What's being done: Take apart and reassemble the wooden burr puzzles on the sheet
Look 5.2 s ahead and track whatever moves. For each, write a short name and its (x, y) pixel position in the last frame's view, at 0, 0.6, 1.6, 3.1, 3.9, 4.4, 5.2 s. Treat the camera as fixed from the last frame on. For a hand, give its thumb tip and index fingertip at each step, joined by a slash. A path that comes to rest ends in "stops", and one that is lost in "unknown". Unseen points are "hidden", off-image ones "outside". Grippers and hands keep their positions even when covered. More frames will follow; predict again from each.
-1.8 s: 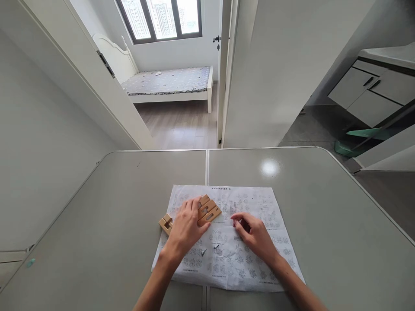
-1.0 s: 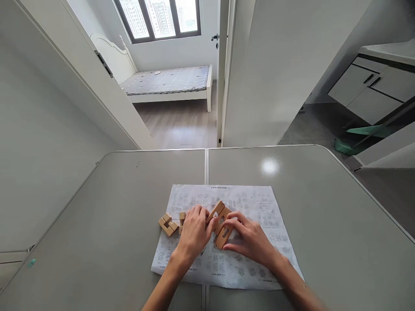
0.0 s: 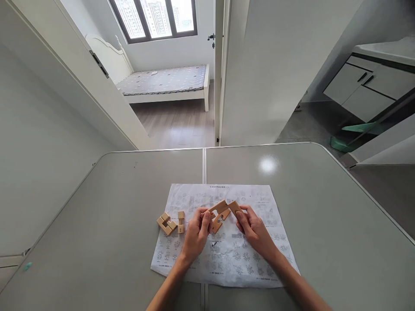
flat slotted wooden plank: (217, 209) (224, 218) (224, 217) (224, 221) (221, 212) (211, 205) (211, 209)
flat slotted wooden plank: (236, 213) (236, 213) (234, 215) (229, 217) (218, 215) (209, 208) (211, 208)
flat wooden plank with notched slot: (219, 220) (219, 220) (219, 220) (219, 220) (219, 220) (229, 234) (244, 223)
left hand: (209, 213)/(213, 217) (217, 221)/(221, 224) (218, 221)/(222, 224) (224, 226)/(228, 225) (216, 217)/(218, 223) (206, 210)/(210, 216) (209, 213)/(212, 216)
right hand: (238, 213)/(234, 213) (233, 222)/(231, 201) (232, 224)/(230, 200) (230, 226)/(225, 206) (227, 229)/(226, 206) (219, 234)/(224, 206) (236, 221)/(243, 191)

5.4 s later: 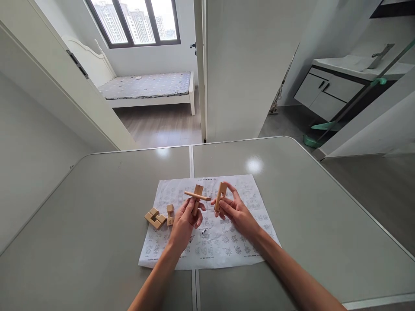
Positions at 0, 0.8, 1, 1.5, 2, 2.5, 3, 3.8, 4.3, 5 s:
flat slotted wooden plank: (197, 197) (204, 202) (204, 201) (207, 202) (210, 205) (211, 201) (211, 201) (241, 182) (244, 181) (244, 181)
flat slotted wooden plank: (197, 196) (199, 198) (200, 197) (209, 201) (215, 208) (214, 202) (212, 201) (247, 179) stops
flat wooden plank with notched slot: (220, 197) (213, 202) (212, 201) (208, 201) (209, 203) (209, 199) (209, 199) (242, 180) stops
pale notched wooden block: (158, 216) (158, 216) (158, 216) (158, 216) (158, 216) (158, 216) (158, 216) (158, 216) (158, 216) (161, 224)
left hand: (195, 199)/(199, 203) (202, 203)/(206, 208) (202, 203)/(205, 211) (203, 205)/(204, 216) (206, 208)/(207, 221) (203, 206)/(208, 216) (201, 204)/(205, 220) (208, 208)/(217, 209) (185, 226)/(187, 226) (168, 233)/(160, 215)
right hand: (221, 200)/(222, 184) (220, 205)/(212, 201) (220, 204)/(212, 201) (218, 204)/(215, 203) (216, 206)/(215, 211) (217, 204)/(212, 206) (216, 205)/(214, 214) (240, 183)/(240, 185) (232, 190)/(231, 194) (214, 208)/(216, 213)

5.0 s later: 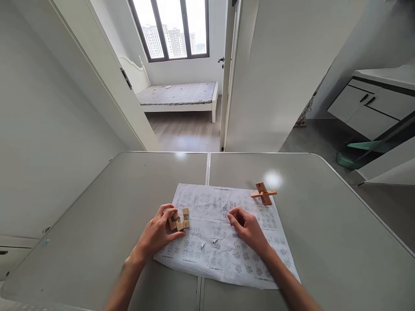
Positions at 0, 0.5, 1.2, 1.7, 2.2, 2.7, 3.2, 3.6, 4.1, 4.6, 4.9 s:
pale notched wooden block: (172, 222) (183, 220) (209, 223) (205, 219) (207, 206) (209, 206) (211, 206) (213, 211) (215, 218) stops
pale notched wooden block: (178, 221) (189, 220) (217, 221) (214, 226) stops
pale notched wooden block: (186, 218) (195, 219) (222, 221) (224, 219) (231, 215) (219, 208) (216, 214) stops
left hand: (183, 231)/(178, 213) (194, 230)/(193, 212) (220, 232)/(220, 212) (211, 233)/(208, 211) (210, 218)/(207, 196) (213, 217)/(210, 195) (213, 218)/(211, 198) (214, 222)/(214, 201) (215, 223)/(219, 209) (214, 216)/(219, 209) (213, 214)/(218, 212)
right hand: (229, 215)/(230, 221) (228, 216)/(229, 221) (229, 234)/(219, 211) (223, 230)/(223, 207) (228, 222)/(230, 208) (222, 208)/(219, 209) (217, 214)/(217, 215) (221, 209)/(220, 211) (222, 209)/(219, 211) (221, 210)/(218, 212) (220, 212)/(218, 216)

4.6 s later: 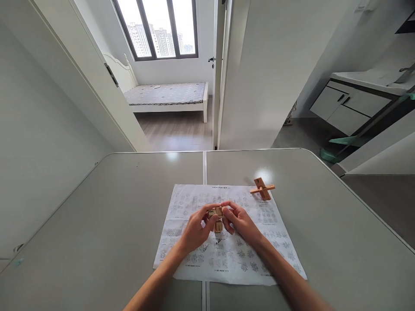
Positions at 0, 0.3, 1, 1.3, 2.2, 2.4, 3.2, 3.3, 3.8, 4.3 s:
left hand: (216, 216)/(219, 208) (215, 213)/(219, 211) (226, 232)/(221, 208) stops

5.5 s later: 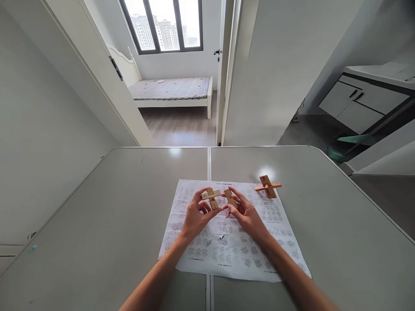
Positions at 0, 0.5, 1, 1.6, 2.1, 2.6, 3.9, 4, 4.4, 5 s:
pale notched wooden block: (212, 198) (213, 199) (217, 202) (219, 206) (222, 210) (223, 211) (249, 187) stops
pale notched wooden block: (230, 198) (230, 197) (229, 203) (226, 204) (226, 206) (228, 207) (253, 188) stops
pale notched wooden block: (211, 195) (212, 195) (215, 198) (217, 202) (218, 205) (219, 206) (247, 188) stops
left hand: (221, 208)/(210, 190) (222, 209)/(211, 191) (224, 212)/(214, 192) (222, 212)/(219, 197) (227, 217)/(222, 198) (231, 227)/(225, 201) (221, 207)/(219, 198) (222, 207)/(219, 199) (223, 208)/(222, 207) (222, 208)/(223, 208)
right hand: (228, 205)/(228, 188) (229, 201)/(228, 197) (226, 206)/(226, 200) (226, 209)/(226, 202) (226, 211)/(224, 205) (229, 209)/(226, 212) (250, 187)/(244, 194) (247, 188)/(241, 196) (229, 203)/(229, 209) (229, 203)/(229, 209)

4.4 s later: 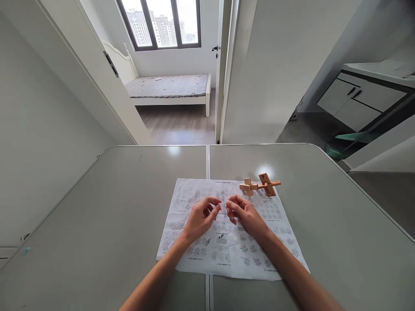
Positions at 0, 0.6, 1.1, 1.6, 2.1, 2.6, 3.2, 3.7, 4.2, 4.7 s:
right hand: (228, 202)/(227, 208) (227, 202)/(227, 208) (228, 201)/(227, 207) (228, 200)/(228, 208) (229, 200)/(228, 208) (229, 200)/(228, 207) (229, 199)/(228, 207) (229, 200)/(228, 207) (231, 198)/(231, 209) (257, 184)/(252, 201)

